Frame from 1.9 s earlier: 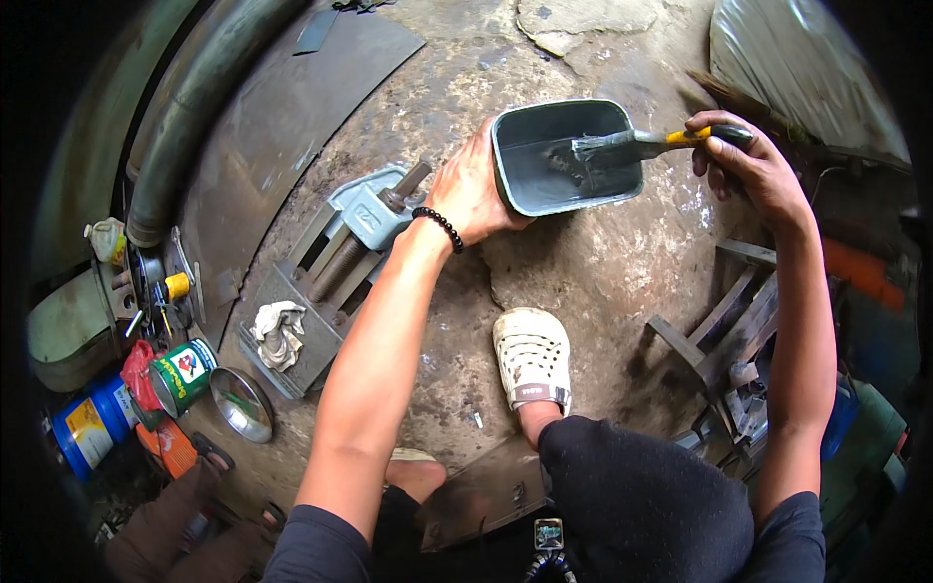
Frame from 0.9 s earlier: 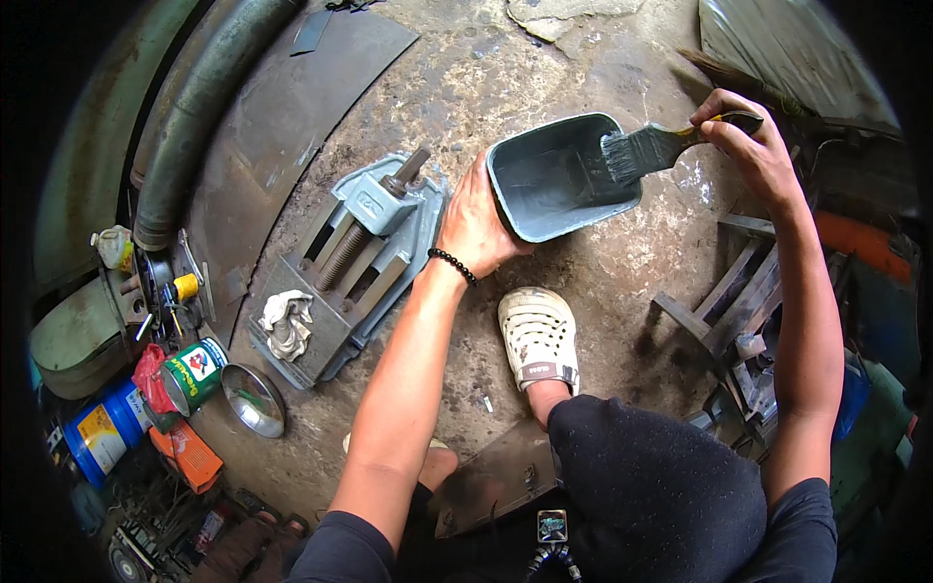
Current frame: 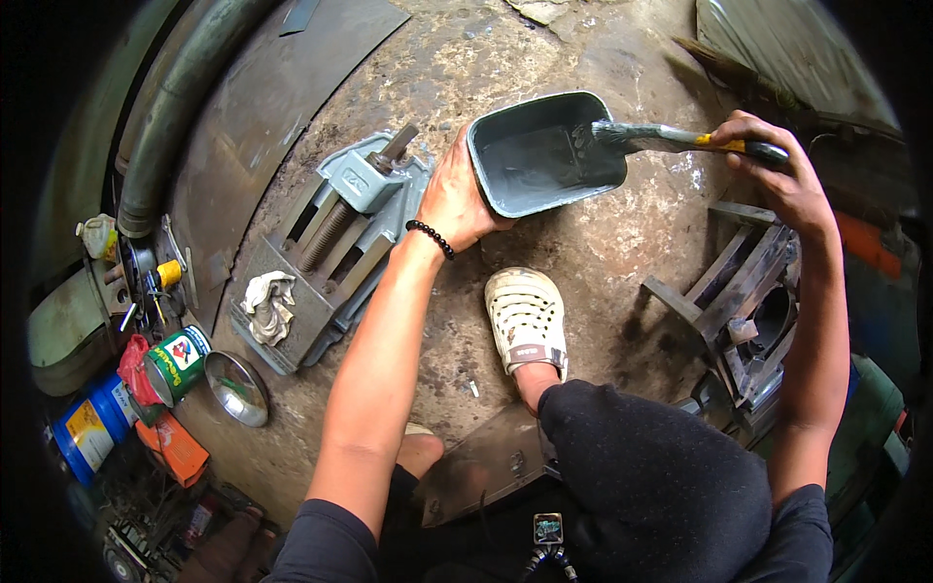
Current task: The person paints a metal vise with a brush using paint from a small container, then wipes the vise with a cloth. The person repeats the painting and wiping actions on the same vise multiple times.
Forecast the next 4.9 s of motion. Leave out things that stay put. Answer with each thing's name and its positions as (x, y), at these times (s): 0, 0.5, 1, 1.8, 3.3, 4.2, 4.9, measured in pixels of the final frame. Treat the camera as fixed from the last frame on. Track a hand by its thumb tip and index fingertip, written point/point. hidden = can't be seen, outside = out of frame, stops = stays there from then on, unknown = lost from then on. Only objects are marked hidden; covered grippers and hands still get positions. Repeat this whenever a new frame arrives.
paintbrush with yellow and black handle: (691, 138) (670, 131) (734, 107) (691, 176) (395, 345) (370, 351) (386, 320)
left hand: (517, 212)/(490, 122) (521, 216)/(494, 126) (513, 210)/(487, 117) (512, 199)/(487, 111) (269, 552)/(237, 521) (289, 566)/(252, 524) (284, 564)/(246, 517)
right hand: (728, 165)/(718, 145) (697, 109)/(688, 111) (770, 138)/(759, 113) (744, 217)/(720, 207) (414, 349)/(409, 333) (390, 359)/(384, 341) (407, 324)/(402, 310)

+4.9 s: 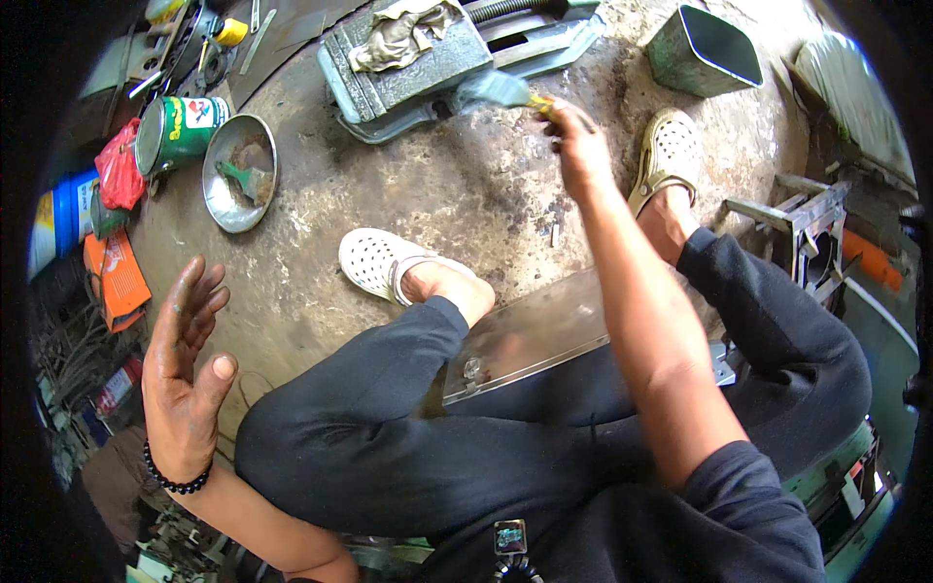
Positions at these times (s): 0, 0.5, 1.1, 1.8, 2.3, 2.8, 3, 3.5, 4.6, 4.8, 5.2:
paintbrush with yellow and black handle: (528, 99) (519, 97) (556, 91) (484, 142) (458, 124) (453, 125) (448, 125) (445, 123) (444, 135) (439, 125) (436, 135)
left hand: (233, 351)/(195, 257) (238, 334)/(201, 249) (248, 337)/(209, 246) (250, 363)/(211, 265) (249, 365)/(211, 269) (250, 373)/(210, 275) (250, 376)/(208, 275) unknown
right hand: (558, 106)/(545, 100) (550, 104)/(541, 99) (580, 102)/(569, 93) (506, 142)/(497, 135) (467, 126)/(465, 119) (461, 132)/(461, 120) (457, 134)/(458, 121) (452, 132)/(452, 118) (451, 147)/(453, 131) (453, 141)/(451, 123) (449, 147)/(447, 131)

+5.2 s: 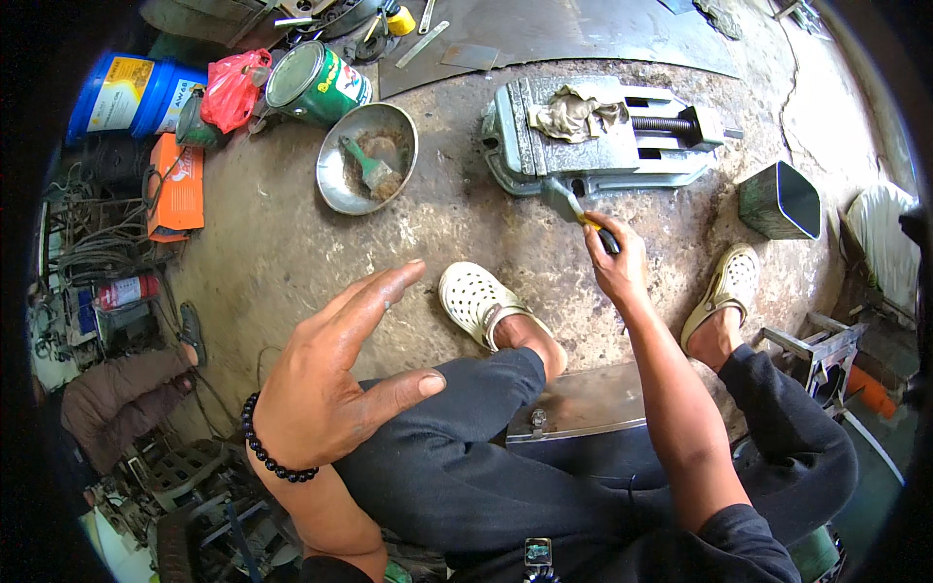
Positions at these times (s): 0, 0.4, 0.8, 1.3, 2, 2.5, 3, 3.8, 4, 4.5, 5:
paintbrush with yellow and black handle: (582, 217) (581, 227) (581, 221) (578, 224) (572, 237) (569, 227) (567, 221) (568, 245) (565, 218) stops
left hand: (439, 386)/(416, 265) (439, 397)/(406, 264) (430, 392)/(404, 267) (440, 408)/(398, 262) (436, 419)/(392, 267) stops
right hand: (589, 231)/(591, 217) (587, 241)/(590, 228) (586, 240)/(588, 225) (583, 241)/(585, 226) (575, 250)/(577, 235) (573, 238)/(574, 224) (571, 234)/(573, 220) (568, 258)/(573, 242) (565, 235)/(569, 221) (563, 230)/(567, 216) (569, 237)/(572, 223)

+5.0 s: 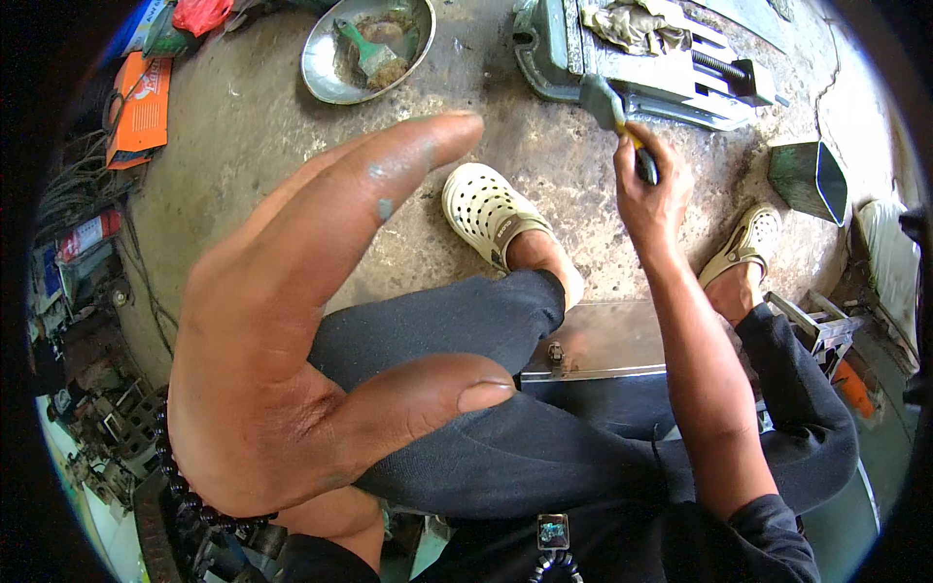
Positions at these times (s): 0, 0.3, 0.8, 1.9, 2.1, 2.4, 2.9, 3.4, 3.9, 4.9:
paintbrush with yellow and black handle: (622, 128) (619, 126) (633, 137) (621, 127) (694, 137) (689, 151) (630, 128) (682, 141) (665, 135) (643, 131)
left hand: (473, 416)/(399, 118) (482, 411)/(392, 125) (501, 404)/(421, 115) (535, 349)/(446, 99) (544, 358)/(448, 103) (546, 354)/(445, 102) (575, 335)/(444, 98) (581, 328)/(445, 99) (587, 329)/(446, 95) (606, 328)/(463, 93)
right hand: (622, 149)/(627, 135) (618, 146)/(623, 132) (637, 151)/(639, 138) (621, 138)/(629, 128) (694, 144)/(699, 140) (689, 164)/(696, 153) (633, 145)/(640, 132) (673, 149)/(682, 143) (664, 143)/(671, 136) (643, 141)/(651, 131)

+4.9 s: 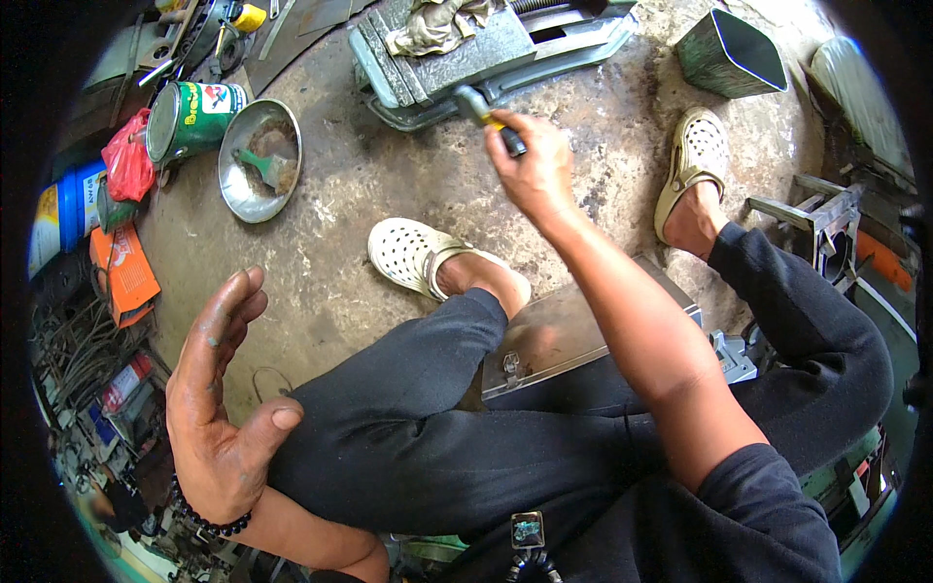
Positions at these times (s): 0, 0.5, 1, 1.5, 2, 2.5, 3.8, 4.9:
paintbrush with yellow and black handle: (490, 121) (506, 116) (578, 90) (457, 138) (525, 105) (515, 132) (605, 95) (615, 72)
left hand: (310, 411)/(233, 275) (308, 401)/(236, 269) (315, 342)/(255, 220) (335, 269)/(291, 170) (368, 215)/(317, 138) (366, 234)/(322, 162) (385, 244)/(337, 175) (408, 225)/(358, 160)
right hand: (493, 131)/(500, 116) (504, 132)/(513, 118) (571, 102)/(577, 93) (460, 157)/(465, 141) (524, 120)/(529, 107) (521, 161)/(519, 140) (616, 120)/(610, 98) (631, 95)/(623, 75)

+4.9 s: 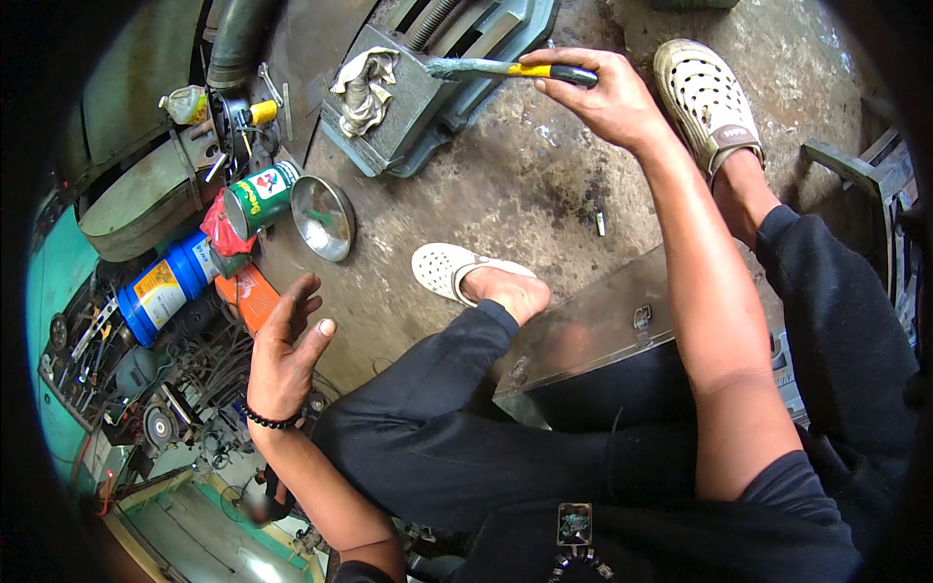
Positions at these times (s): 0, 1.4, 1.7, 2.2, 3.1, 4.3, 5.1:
paintbrush with yellow and black handle: (513, 69) (460, 25) outside hidden hidden outside outside
stained white cloth: (364, 89) (364, 89) (364, 89) (364, 89) (364, 89) (456, 138) (403, 140)
left hand: (332, 324)/(311, 280) (337, 365)/(311, 318) (326, 394)/(291, 331) (337, 373)/(307, 320) (306, 322)/(278, 260) (458, 159)/(494, 147) (406, 140)/(436, 119)
right hand: (544, 85)/(530, 63) (523, 15)/(493, 23) unknown

